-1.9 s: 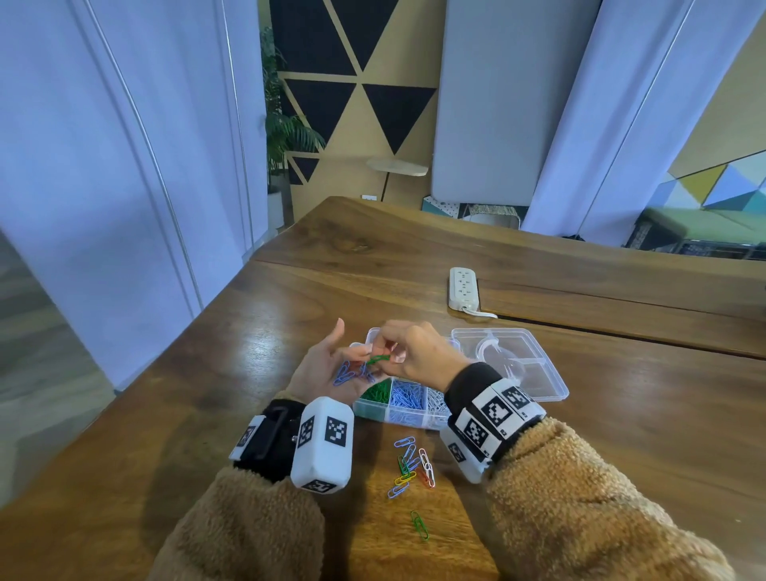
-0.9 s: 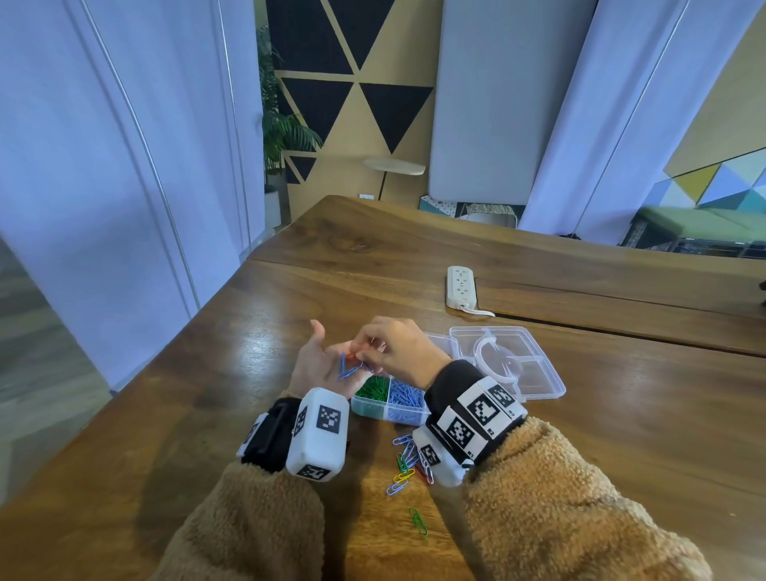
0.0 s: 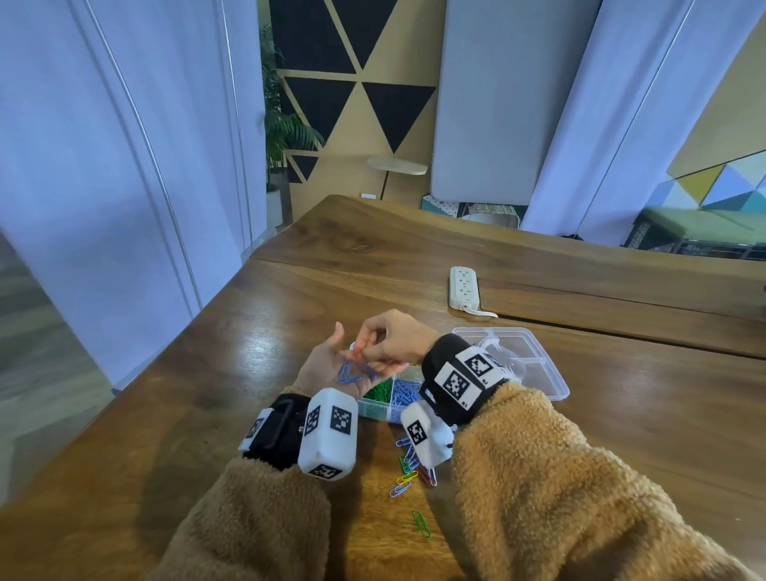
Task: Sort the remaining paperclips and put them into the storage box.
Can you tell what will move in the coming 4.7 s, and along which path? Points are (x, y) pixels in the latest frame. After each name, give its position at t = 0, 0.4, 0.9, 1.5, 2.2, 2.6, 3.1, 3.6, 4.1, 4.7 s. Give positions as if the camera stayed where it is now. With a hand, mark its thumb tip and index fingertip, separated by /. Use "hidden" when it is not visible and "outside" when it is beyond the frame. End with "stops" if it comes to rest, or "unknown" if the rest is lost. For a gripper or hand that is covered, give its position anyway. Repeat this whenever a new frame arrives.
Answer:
bunch of blue paperclips: (351, 374) (350, 373) (326, 358) hidden hidden hidden hidden hidden hidden hidden
bunch of mixed-color paperclips: (407, 471) (407, 471) (407, 471) (407, 471) (407, 471) (407, 471) (416, 467) (423, 465) (426, 460) (422, 431)
red paperclip: (358, 357) (365, 374) (374, 396) hidden hidden hidden hidden hidden hidden hidden
left hand: (346, 321)/(400, 348) (340, 320)/(400, 353) (297, 314)/(359, 325) (387, 332)/(384, 358) (415, 343)/(417, 358) (388, 522)/(384, 440) (404, 492)/(408, 442) (422, 464)/(422, 446) (421, 465)/(414, 444) (409, 438)/(415, 434)
right hand: (360, 357)/(359, 352) (372, 336)/(372, 330) (388, 346)/(374, 354) (429, 372)/(423, 379) (441, 470)/(429, 441) (425, 544)/(424, 443) (429, 499)/(425, 437) (428, 488)/(427, 456) (428, 486)/(424, 447) (442, 442)/(439, 429)

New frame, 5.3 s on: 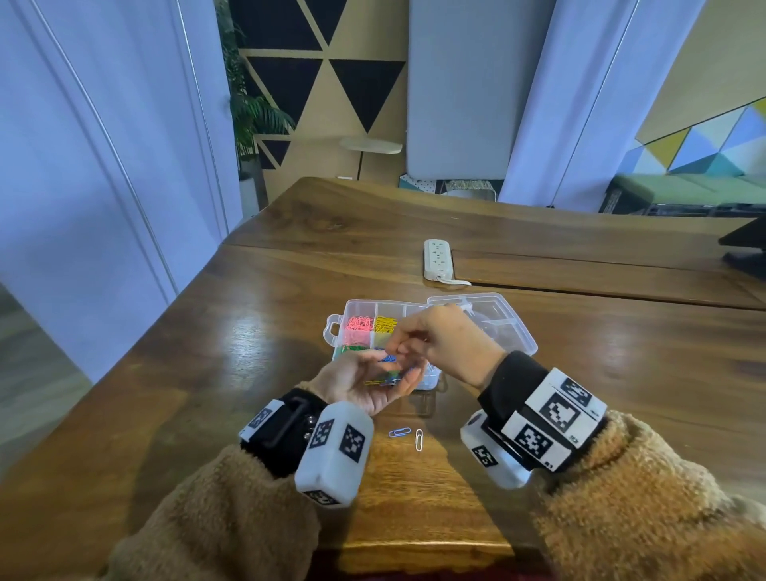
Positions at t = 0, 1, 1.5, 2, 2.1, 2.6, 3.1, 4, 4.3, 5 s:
bunch of mixed-color paperclips: (385, 370) (350, 363) (350, 363) (394, 370) (396, 368) (390, 363) (388, 360) (345, 347) (328, 341) (358, 347)
white paperclip: (419, 440) hidden hidden (408, 354) (410, 356) (403, 350) (384, 344) (354, 335) (337, 323) hidden
left hand: (394, 358)/(421, 362) (353, 337)/(384, 341) (348, 333)/(390, 344) (387, 328)/(435, 359) (387, 326)/(436, 356) (374, 315)/(423, 342) (387, 325)/(420, 339) (351, 335)/(370, 326) (332, 325)/(357, 313) (365, 329)/(382, 319)
right hand: (408, 338)/(389, 347) (413, 428)/(405, 428) (415, 420)/(408, 418) (398, 347)/(403, 338) (402, 342)/(405, 334) (412, 344)/(413, 338) (416, 346)/(420, 343) (417, 325)/(414, 322) (394, 340)/(388, 343) (376, 344)/(363, 332)

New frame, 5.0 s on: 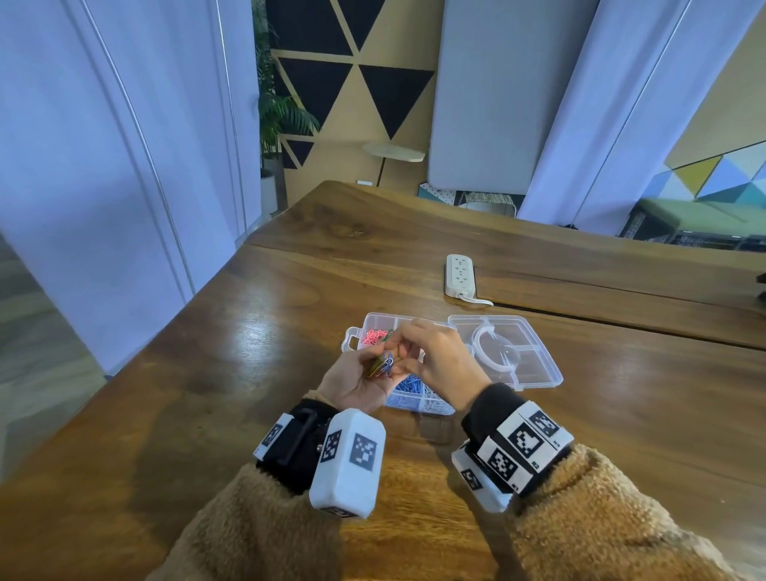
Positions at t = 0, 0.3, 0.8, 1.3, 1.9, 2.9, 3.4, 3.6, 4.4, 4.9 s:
bunch of mixed-color paperclips: (379, 365) (382, 369) (383, 362) (387, 363) (356, 357) (354, 333) (364, 329) (362, 333) (364, 339) (380, 341)
white paperclip: hidden hidden hidden hidden (364, 343) (368, 332) (391, 333) (400, 334) (435, 335) (435, 310)
left hand: (387, 347)/(405, 338) (393, 350)/(411, 345) (391, 347)/(408, 340) (392, 351)/(413, 352) (358, 341)/(388, 338) (339, 286)/(394, 334) (353, 286)/(408, 323) (356, 288)/(407, 323) (369, 314)/(403, 331) (390, 326)/(422, 333)
right hand: (397, 364)/(386, 350) (396, 361)/(393, 354) (413, 354)/(414, 349) (409, 351)/(407, 348) (423, 339)/(427, 332) (372, 324)/(367, 325) (376, 328)/(376, 324) (368, 330)/(373, 330) (432, 346)/(433, 337) (430, 318)/(433, 314)

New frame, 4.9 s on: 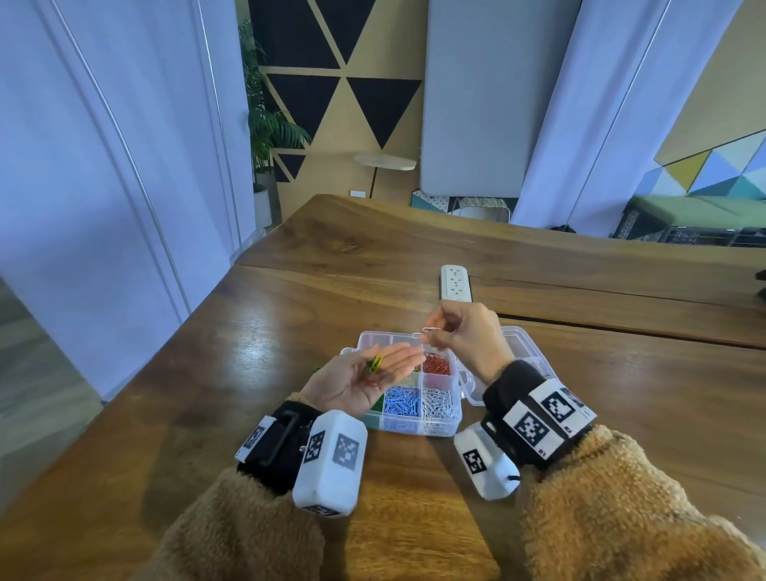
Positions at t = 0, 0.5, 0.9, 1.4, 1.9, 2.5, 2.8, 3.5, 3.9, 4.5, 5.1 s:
bunch of mixed-color paperclips: (373, 364) (325, 346) (322, 345) (323, 346) (325, 346) (353, 349) (378, 348) (351, 348) (373, 348) hidden hidden
red paperclip: (362, 403) (362, 403) (367, 389) (373, 374) (393, 359) hidden hidden hidden hidden hidden hidden
left hand: (384, 348)/(416, 354) (306, 313)/(360, 326) (306, 313)/(354, 323) (308, 316)/(357, 326) (311, 317)/(359, 325) (336, 320)/(382, 333) (346, 314)/(406, 341) (337, 322)/(381, 332) (347, 313)/(401, 338) (334, 376)/(359, 329) (393, 315)/(404, 318)
right hand: (425, 337)/(427, 334) (384, 368)/(379, 374) (368, 390)/(362, 390) (376, 377)/(373, 377) (392, 363)/(391, 359) (440, 342)/(436, 345) (417, 322)/(411, 327) (415, 331)/(416, 331) (385, 336)/(375, 330) (391, 338)/(391, 342) (377, 326)/(375, 320)

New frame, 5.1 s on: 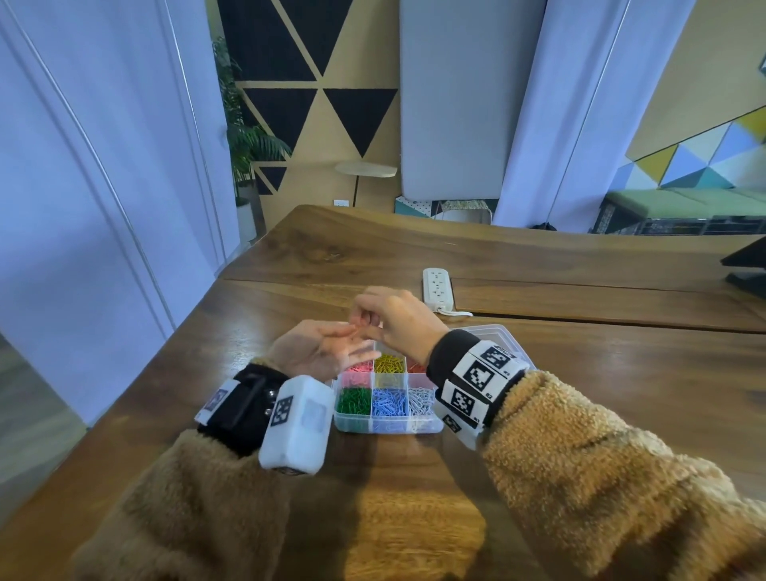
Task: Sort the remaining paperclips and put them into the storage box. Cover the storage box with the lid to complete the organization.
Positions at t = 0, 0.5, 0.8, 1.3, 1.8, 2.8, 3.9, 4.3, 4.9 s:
clear plastic lid with handle: (499, 340) (499, 340) (499, 340) (499, 340) (479, 366) (509, 308) (387, 391) (397, 359) (397, 405)
left hand: (371, 321)/(384, 322) (297, 343)/(309, 339) (302, 382)/(312, 367) (310, 377)/(311, 374) (352, 377)/(361, 372) (352, 442)/(371, 441) (342, 378)/(348, 373) (349, 358)/(349, 356) (360, 513)/(341, 386)
right hand: (357, 332)/(355, 326) (419, 327)/(420, 332) (435, 334)/(429, 342) (448, 347)/(441, 353) (480, 343)/(470, 352) (543, 272)/(547, 281) (467, 359)/(450, 357) (448, 370)/(454, 357) (454, 431)/(462, 407)

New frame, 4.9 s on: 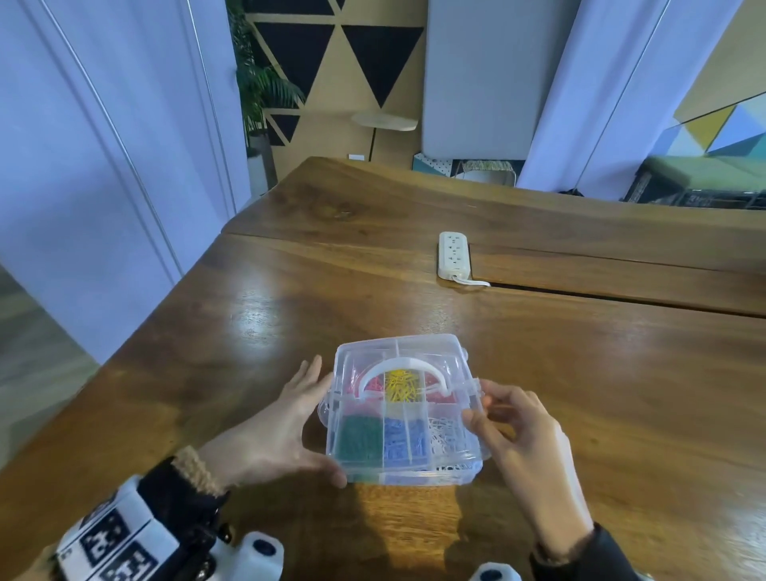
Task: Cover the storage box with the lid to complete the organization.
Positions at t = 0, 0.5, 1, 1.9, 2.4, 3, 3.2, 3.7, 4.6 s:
clear plastic lid with handle: (403, 401) (404, 405) (404, 403) (403, 393) (407, 396) (406, 394) (406, 394) (405, 394) (405, 338)
clear compartment storage box: (405, 419) (405, 419) (405, 419) (405, 419) (405, 419) (405, 419) (405, 419) (404, 421) (405, 361)
left hand: (356, 493)/(343, 355) (356, 488)/(342, 359) (364, 425)/(320, 363) (350, 389)/(334, 388) (362, 388)/(333, 393) (358, 379)/(328, 392) (357, 377)/(329, 391) (356, 380)/(332, 397) (376, 371)/(391, 338)
right hand: (463, 411)/(474, 386) (459, 431)/(471, 384) (457, 430)/(474, 361) (462, 418)/(471, 420) (451, 397)/(485, 426) (450, 395)/(486, 420) (449, 396)/(483, 420) (436, 406)/(467, 426) (458, 377)/(430, 347)

